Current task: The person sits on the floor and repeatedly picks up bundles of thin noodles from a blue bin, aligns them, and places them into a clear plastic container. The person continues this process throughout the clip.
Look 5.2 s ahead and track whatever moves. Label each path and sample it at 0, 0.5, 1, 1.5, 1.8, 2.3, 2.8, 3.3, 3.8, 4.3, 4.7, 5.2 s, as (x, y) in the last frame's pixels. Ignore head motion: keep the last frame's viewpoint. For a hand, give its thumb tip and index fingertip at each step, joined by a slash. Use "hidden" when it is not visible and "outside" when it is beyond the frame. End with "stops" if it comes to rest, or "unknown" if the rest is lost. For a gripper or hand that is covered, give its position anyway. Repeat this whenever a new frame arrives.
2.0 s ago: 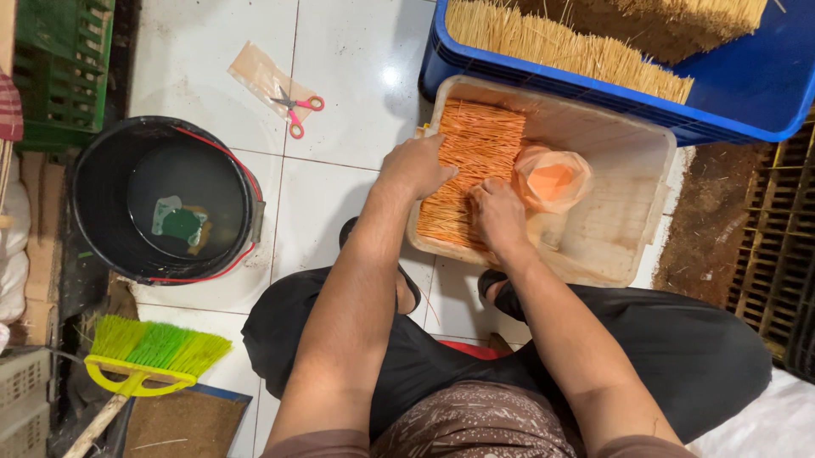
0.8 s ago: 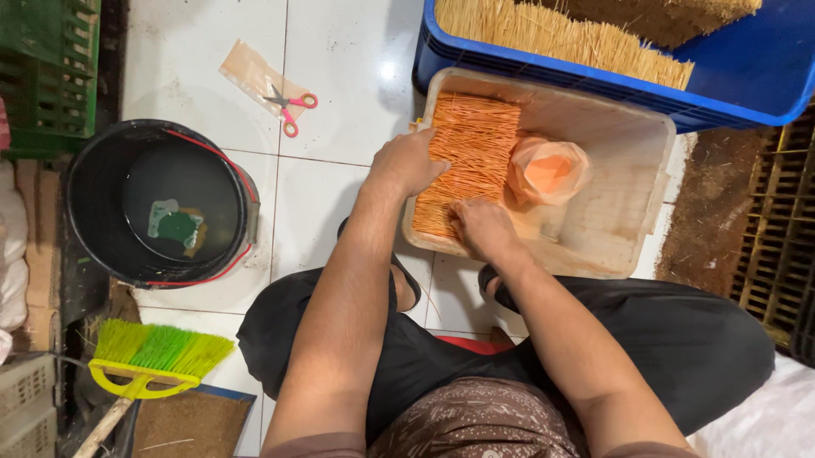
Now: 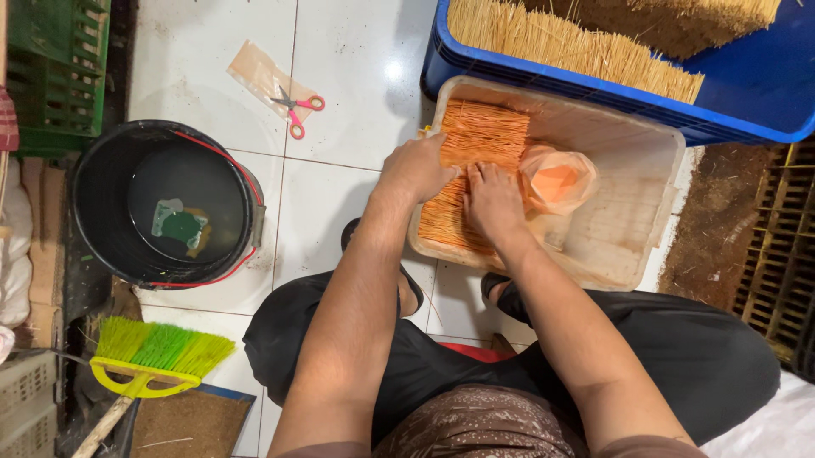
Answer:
right hand: (467, 195)/(475, 168) (465, 198)/(469, 175) (467, 198)/(465, 173) (461, 210)/(465, 172) (465, 205)/(471, 179) (462, 215)/(466, 175) (467, 215)/(469, 188) (472, 210)/(469, 175) (471, 183)/(474, 170) (468, 205)/(467, 174) (467, 192)/(468, 163) (478, 187)/(474, 165)

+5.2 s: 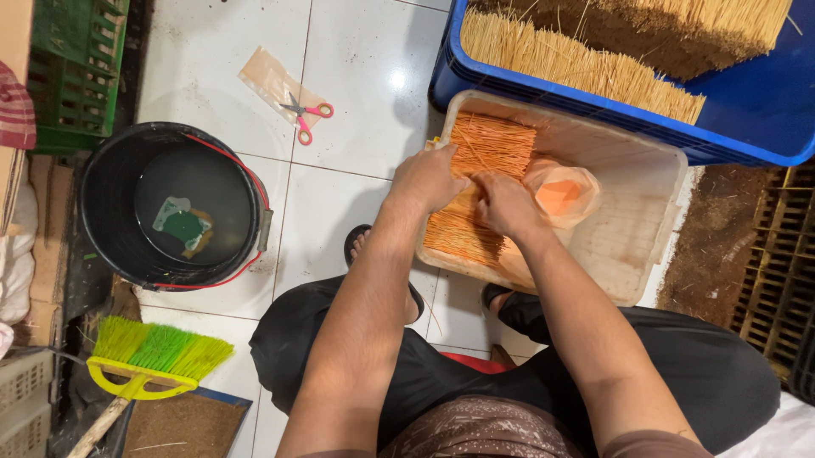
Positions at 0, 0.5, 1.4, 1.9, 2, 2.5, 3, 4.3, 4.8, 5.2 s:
right hand: (484, 200)/(481, 179) (489, 189)/(484, 177) (484, 179)/(486, 176) (480, 174)/(486, 149) (485, 180)/(487, 164) (475, 184)/(483, 151) (478, 192)/(479, 167) (494, 185)/(488, 174) (535, 154)/(519, 155) (541, 169)/(518, 173)

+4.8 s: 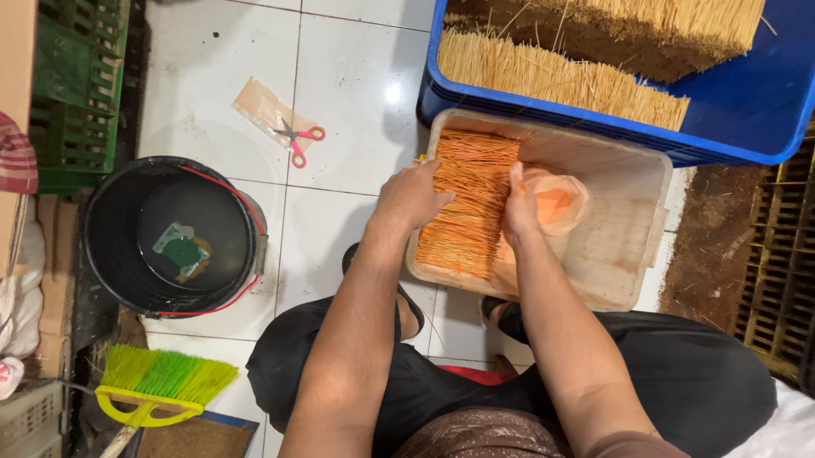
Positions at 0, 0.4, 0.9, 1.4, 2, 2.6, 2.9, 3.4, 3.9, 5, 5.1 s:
right hand: (523, 161)/(508, 163) (530, 176)/(509, 180) (519, 212)/(504, 200) (520, 218)/(503, 225) (523, 214)/(528, 208) (526, 220)/(518, 208) (474, 230)/(478, 226) (502, 211)/(508, 208) (473, 196)/(476, 189) (512, 195)/(498, 201) (507, 205)/(500, 198)

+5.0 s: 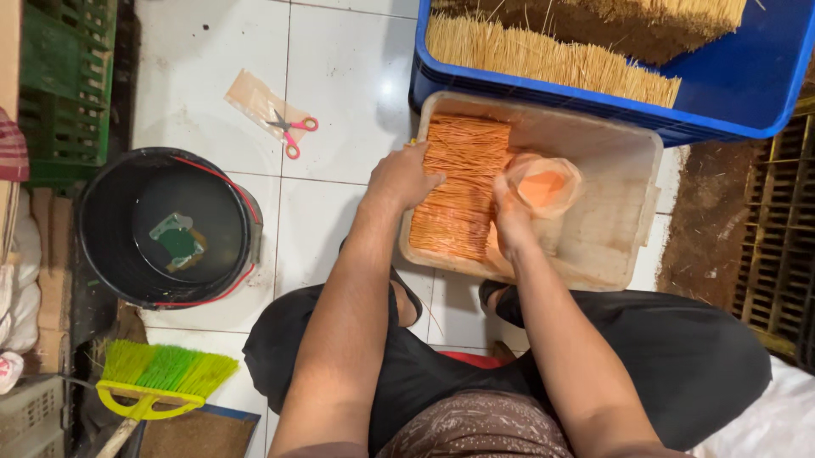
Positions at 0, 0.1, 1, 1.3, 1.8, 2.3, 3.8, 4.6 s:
right hand: (506, 175)/(493, 183) (501, 185)/(495, 180) (509, 211)/(512, 207) (529, 194)/(532, 192) (528, 199)/(528, 191) (459, 204)/(456, 197) (474, 180)/(461, 160) (465, 162)/(463, 139)

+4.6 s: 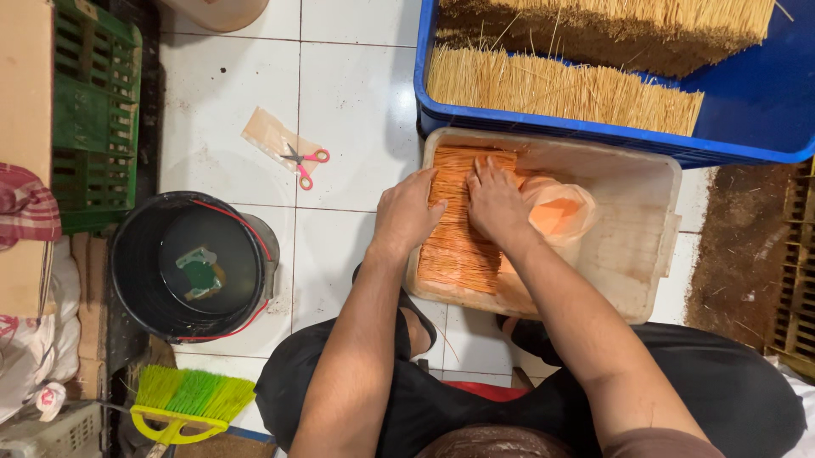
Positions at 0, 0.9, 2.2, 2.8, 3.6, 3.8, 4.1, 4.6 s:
right hand: (475, 191)/(472, 168) (463, 200)/(472, 167) (472, 208)/(472, 166) (482, 181)/(481, 154) (484, 176)/(472, 159) (487, 178)/(482, 176) (466, 177)/(473, 152) (498, 171)/(508, 158)

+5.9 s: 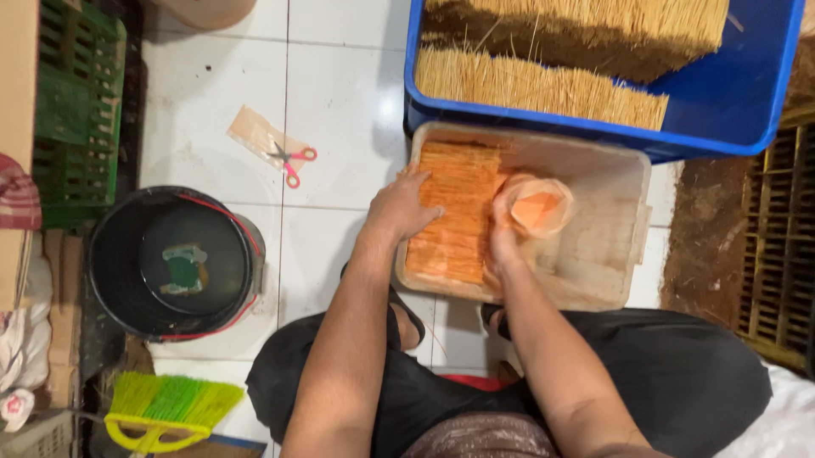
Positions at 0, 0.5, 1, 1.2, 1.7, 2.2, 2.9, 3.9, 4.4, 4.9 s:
left hand: (441, 215)/(424, 171) (440, 214)/(425, 170) (440, 216)/(424, 171) (441, 216)/(424, 171) (443, 210)/(423, 167) (440, 213)/(423, 166) (444, 215)/(427, 170) (442, 210)/(422, 166) (449, 200)/(433, 158) (444, 216)/(415, 173)
right hand: (506, 196)/(495, 195) (510, 210)/(479, 211) (502, 201)/(479, 201) (509, 156)/(503, 152) (499, 148)/(497, 150) (516, 206)/(517, 197) (494, 149)/(494, 147) (505, 139)/(494, 141) (509, 184)/(491, 184) (652, 149)/(627, 150)

